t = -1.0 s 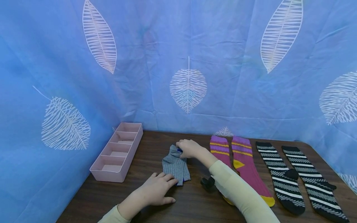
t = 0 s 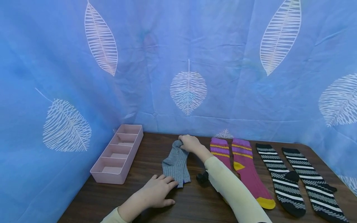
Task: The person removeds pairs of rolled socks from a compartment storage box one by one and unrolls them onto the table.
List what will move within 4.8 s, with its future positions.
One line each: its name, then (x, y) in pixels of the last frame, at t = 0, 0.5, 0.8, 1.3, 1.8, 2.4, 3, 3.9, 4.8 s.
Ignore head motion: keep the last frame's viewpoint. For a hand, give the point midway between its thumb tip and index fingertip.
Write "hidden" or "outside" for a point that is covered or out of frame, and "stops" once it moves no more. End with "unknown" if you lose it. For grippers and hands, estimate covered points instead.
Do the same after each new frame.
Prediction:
gray ankle sock with blue logo: (175, 164) (176, 164) (176, 165) (174, 166) (169, 155) (178, 154) (189, 158) (197, 166) (197, 165)
left hand: (182, 193) (180, 193) (177, 194) (181, 193) (163, 172) (168, 155) (187, 149) (197, 154) (200, 152)
right hand: (184, 145) (189, 141) (187, 141) (186, 154) (192, 153) (198, 168) (195, 186) (200, 200) (204, 196)

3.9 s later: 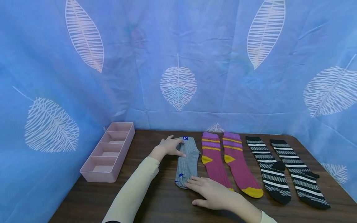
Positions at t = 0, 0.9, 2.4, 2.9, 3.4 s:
gray ankle sock with blue logo: (188, 161) (188, 160) (168, 150) (160, 157) (161, 161)
left hand: (189, 149) (192, 147) (169, 137) unknown
right hand: (191, 194) (195, 189) (177, 183) (166, 189) (166, 193)

